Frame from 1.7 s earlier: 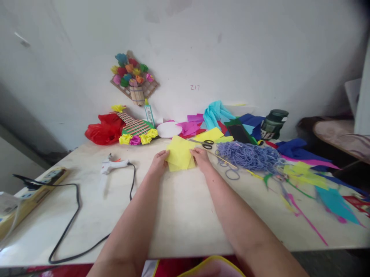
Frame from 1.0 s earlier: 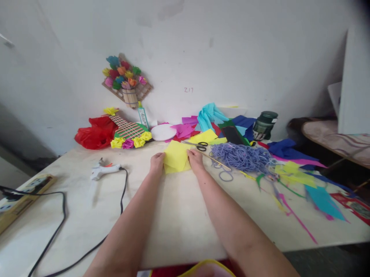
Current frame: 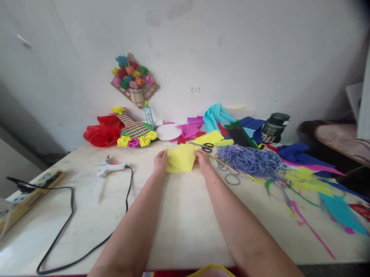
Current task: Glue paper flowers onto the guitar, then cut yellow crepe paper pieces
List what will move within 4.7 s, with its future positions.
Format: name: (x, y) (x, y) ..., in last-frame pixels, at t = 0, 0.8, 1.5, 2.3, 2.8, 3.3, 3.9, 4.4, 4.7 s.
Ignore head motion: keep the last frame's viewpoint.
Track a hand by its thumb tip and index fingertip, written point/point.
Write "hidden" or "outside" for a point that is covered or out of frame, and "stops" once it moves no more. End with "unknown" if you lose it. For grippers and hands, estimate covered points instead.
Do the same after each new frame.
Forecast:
stack of yellow crepe paper squares: (180, 158) (180, 162) (180, 159) (179, 157) (178, 158) (182, 154) (181, 154) (173, 150) (175, 149)
left hand: (168, 151)/(169, 151) (173, 155)/(173, 151) (173, 154)/(170, 151) (172, 153)/(170, 149) (172, 153)/(169, 148) (176, 154)/(175, 156) (175, 154)/(173, 155) (167, 153)/(166, 150) (171, 153)/(169, 144)
right hand: (194, 151)/(195, 154) (190, 154)/(191, 156) (194, 151)/(193, 151) (196, 147)/(196, 153) (186, 152)/(185, 154) (189, 153)/(190, 156) (189, 152)/(193, 158) (198, 146)/(196, 148) (206, 142)/(204, 139)

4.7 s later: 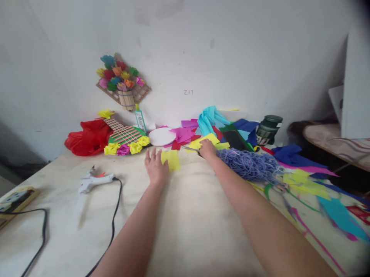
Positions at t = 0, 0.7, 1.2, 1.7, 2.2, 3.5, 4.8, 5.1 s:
stack of yellow crepe paper squares: (169, 160) (169, 155) (167, 157) (161, 169) stops
long folded yellow crepe paper strip: (203, 141) (204, 142) (208, 136) (187, 147) (179, 178) (179, 161) (177, 164) (178, 165)
left hand: (166, 161)/(162, 151) (172, 166)/(175, 164) (173, 166)/(175, 164) (159, 154)/(164, 152) (179, 169)/(174, 173) (171, 162)/(166, 153) (171, 162)/(168, 158) (172, 162)/(169, 157)
right hand: (202, 147)/(199, 143) (213, 141)/(216, 135) (217, 132)/(217, 133) (199, 139)/(199, 140) (185, 162)/(186, 161) (183, 159)/(182, 159) (185, 163)/(184, 151) (182, 164)/(181, 154)

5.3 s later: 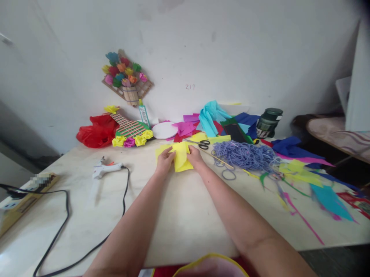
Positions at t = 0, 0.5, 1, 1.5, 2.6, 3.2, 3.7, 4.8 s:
long folded yellow crepe paper strip: (182, 156) (183, 155) (179, 155) (177, 155) (181, 148) (179, 148) (194, 145) (193, 146)
left hand: (177, 151)/(174, 147) (186, 156)/(186, 154) (170, 151)/(173, 150) (168, 150)/(172, 147) (168, 153)/(168, 149) (160, 149)/(161, 152) (158, 150)/(155, 149) (160, 157)/(153, 159)
right hand: (182, 153)/(182, 149) (181, 152)/(186, 146) (192, 149)/(195, 140) (186, 149)/(187, 147) (193, 148)/(191, 146) (197, 148)/(196, 145) (200, 145)/(201, 142) (197, 146)/(198, 143)

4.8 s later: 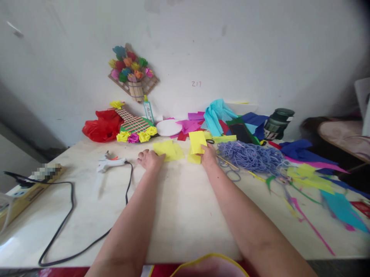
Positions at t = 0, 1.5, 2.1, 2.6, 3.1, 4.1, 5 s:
stack of yellow crepe paper squares: (168, 150) (155, 150) (151, 151) stops
long folded yellow crepe paper strip: (197, 145) (193, 145) (169, 154) (132, 166) (140, 161) (186, 153) (188, 154)
white hot glue gun: (109, 163) (109, 163) (106, 166) (82, 168) (81, 166) (85, 165) (85, 165)
left hand: (163, 154)/(156, 156) (154, 152)/(150, 149) (129, 161)/(128, 158) (102, 167)/(108, 163) (119, 147)/(117, 150) (193, 161)/(181, 149) (194, 165)/(183, 153)
right hand: (201, 145)/(202, 142) (197, 146)/(198, 142) (174, 154)/(173, 150) (135, 162)/(133, 160) (144, 156)/(143, 154) (195, 151)/(191, 149) (202, 148)/(202, 147)

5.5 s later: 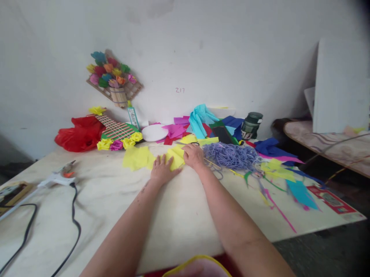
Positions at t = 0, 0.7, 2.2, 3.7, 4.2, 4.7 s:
left hand: (181, 169)/(172, 157) (167, 166)/(169, 164) (168, 164)/(166, 159) (156, 158)/(162, 153) (160, 168)/(168, 162) (157, 160)/(161, 151)
right hand: (186, 152)/(182, 149) (182, 159)/(183, 156) (178, 160)/(182, 157) (184, 156)/(191, 154) (185, 152)/(190, 154) (174, 161)/(174, 154)

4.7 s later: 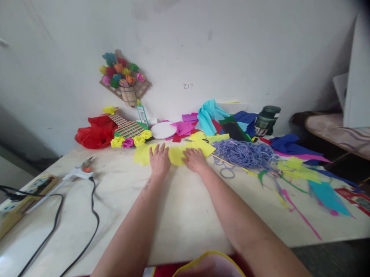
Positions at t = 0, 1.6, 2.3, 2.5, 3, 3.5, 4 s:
long folded yellow crepe paper strip: (179, 154) (185, 152) stops
left hand: (166, 156)/(170, 148) (163, 154)/(165, 147) (169, 156)/(166, 157) (162, 155)/(161, 155) (162, 154)/(161, 155) (162, 155)/(163, 158) (161, 155)/(162, 158)
right hand: (183, 158)/(183, 151) (185, 158)/(182, 151) (189, 157)/(186, 148) (189, 153)/(190, 149) (199, 152)/(196, 146) (183, 158)/(185, 150) (194, 153)/(196, 147)

